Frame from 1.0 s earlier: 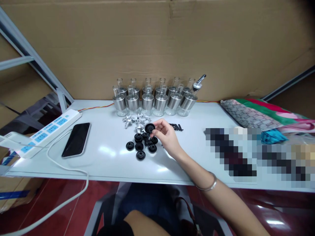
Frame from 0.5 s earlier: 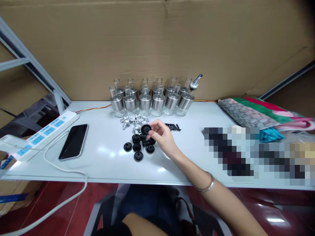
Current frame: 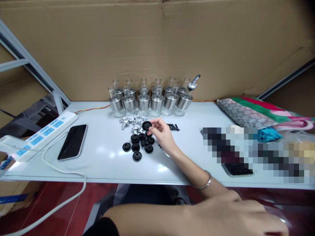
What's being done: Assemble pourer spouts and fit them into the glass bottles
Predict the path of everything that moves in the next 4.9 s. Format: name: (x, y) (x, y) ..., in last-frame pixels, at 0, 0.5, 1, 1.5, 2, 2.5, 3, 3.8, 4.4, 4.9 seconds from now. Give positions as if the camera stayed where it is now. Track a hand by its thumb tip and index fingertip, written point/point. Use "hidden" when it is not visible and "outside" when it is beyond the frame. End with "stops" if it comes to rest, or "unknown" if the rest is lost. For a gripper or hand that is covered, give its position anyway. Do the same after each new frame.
silver pourer spout with black stopper base: (147, 126) (146, 124) (143, 129) (143, 132) (143, 134) (144, 134) (143, 130) (138, 132) (138, 130) (140, 136)
black plastic spout lever: hidden hidden hidden hidden hidden hidden hidden (158, 129) (158, 130) (149, 132)
left hand: outside (138, 123)/(139, 121) (140, 131)/(139, 134) (141, 135)/(137, 137) (141, 135)/(137, 138) (141, 135)/(138, 138) (141, 133)/(139, 133) (139, 133)/(141, 129) (137, 135)/(141, 121) (140, 136)/(147, 133)
right hand: (147, 128)/(150, 124) (147, 127)/(148, 121) (143, 132)/(142, 126) (145, 136)/(143, 130) (144, 137)/(145, 132) (144, 137)/(146, 132) (145, 136)/(146, 130) (162, 120)/(159, 120) (158, 133)/(157, 132) (153, 132)/(154, 134)

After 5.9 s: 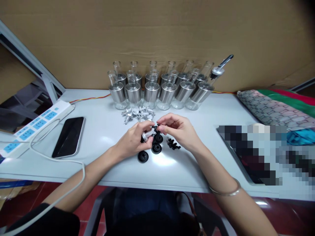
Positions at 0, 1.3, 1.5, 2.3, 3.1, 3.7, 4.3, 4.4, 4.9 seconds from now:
silver pourer spout with black stopper base: (147, 135) (146, 134) (145, 135) (145, 135) (144, 137) (144, 138) (146, 139) (146, 138) (150, 124)
black plastic spout lever: (156, 127) (152, 130) (153, 130) (152, 129) (150, 129) (152, 132) (154, 134) (155, 134) (160, 126)
left hand: (149, 136)/(155, 126) (157, 142)/(155, 123) (158, 145)/(156, 124) (154, 138)/(155, 124) (152, 137)/(155, 123) (159, 146)/(157, 126) (156, 144)/(157, 124) (156, 144)/(156, 122) (153, 131)/(149, 120)
right hand: (157, 128)/(157, 125) (152, 133)/(154, 128) (152, 134)/(156, 130) (153, 132)/(154, 127) (153, 135)/(152, 127) (153, 137)/(153, 131) (154, 141)/(152, 132) (155, 141)/(155, 133) (158, 134)/(160, 125)

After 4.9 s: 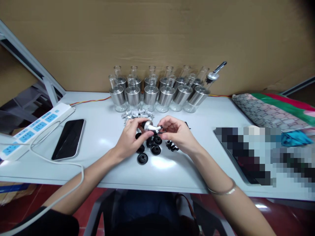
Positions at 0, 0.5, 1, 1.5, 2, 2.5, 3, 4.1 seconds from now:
silver pourer spout with black stopper base: (150, 127) (148, 125) (157, 117) (194, 84) (194, 79) (218, 68) (225, 71) (177, 84)
black plastic spout lever: (159, 128) (157, 126) hidden hidden hidden hidden (223, 61) (181, 64)
glass bottle with steel sleeve: (182, 95) (182, 95) (182, 95) (181, 94) (182, 93) (194, 87) (170, 126) (166, 136)
left hand: (153, 133)/(148, 122) (147, 129)/(147, 122) (157, 122)/(155, 113) (154, 123)/(157, 120) (155, 124)/(160, 122) (156, 126)/(160, 117) (169, 141)/(168, 123) (165, 145)/(176, 139)
right hand: (158, 136)/(160, 127) (156, 133)/(158, 125) (166, 108)/(160, 115) (189, 83)/(187, 80) (189, 82)/(187, 78) (204, 72)/(202, 70) (186, 84)/(189, 81) (193, 37)/(184, 60)

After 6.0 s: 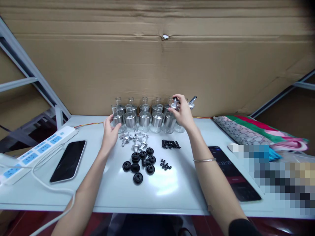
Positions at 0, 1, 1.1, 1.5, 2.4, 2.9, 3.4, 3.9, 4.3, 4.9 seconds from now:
silver pourer spout body: hidden hidden hidden hidden (133, 140) (146, 148) (147, 144) (153, 148) stops
left hand: (120, 123)/(114, 115) (126, 129)/(109, 115) (126, 129)/(109, 115) (119, 129)/(112, 114) (137, 141)/(131, 145) (145, 142)/(139, 147) (147, 148)/(141, 145) (153, 161)/(156, 151) (152, 159)/(153, 150) (152, 160)/(153, 150)
right hand: (170, 109)/(171, 97) (180, 103)/(192, 100) (181, 102)/(198, 96) (162, 119)/(159, 118) (167, 134)/(166, 134) (150, 150)/(151, 149) (152, 146)/(152, 146) (154, 143)/(154, 146) (158, 154)/(159, 155) (161, 157)/(160, 158)

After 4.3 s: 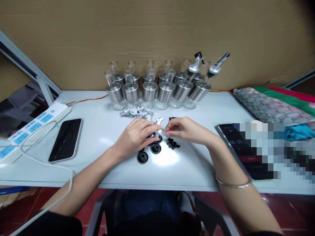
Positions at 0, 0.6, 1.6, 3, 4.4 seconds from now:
silver pourer spout body: (158, 125) (158, 126) (158, 125) (162, 125) (168, 123)
small black spout cap: hidden hidden hidden (167, 119) (172, 113)
left hand: (159, 139)/(161, 129) (160, 140)/(160, 129) (159, 139)/(160, 129) (159, 139)/(163, 129) (154, 147)/(153, 137)
right hand: (165, 133)/(166, 134) (168, 136)/(167, 136) (164, 140)/(162, 139) (166, 116)/(159, 119) (170, 111)/(167, 117)

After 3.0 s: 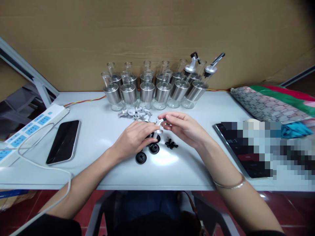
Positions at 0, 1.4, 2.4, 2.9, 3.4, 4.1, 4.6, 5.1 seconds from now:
silver pourer spout body: (159, 126) (165, 123) (160, 129) (160, 131) (161, 131) (157, 138) (160, 132) (161, 130)
small black spout cap: (164, 119) (169, 114) (162, 120) (162, 122) (161, 123) (156, 129) (159, 123) (159, 122)
round black stopper: hidden hidden (147, 128) (145, 126) (138, 119) (140, 120) (142, 121) (142, 121)
round black stopper: hidden (153, 131) (153, 131) (153, 131) (153, 131) (152, 137) (153, 133) (152, 133)
left hand: (157, 140)/(160, 129) (152, 148)/(151, 138) (151, 146)/(148, 141) (142, 119)/(146, 127) (134, 115)/(140, 123) (137, 114)/(141, 124) (139, 115)/(142, 125) (139, 115)/(143, 126)
right hand: (163, 116)/(156, 119) (167, 111)/(165, 118) (161, 118)/(157, 123) (160, 120)/(155, 126) (159, 121)/(153, 126) (153, 126)/(151, 133) (155, 122)/(155, 127) (158, 120)/(156, 126)

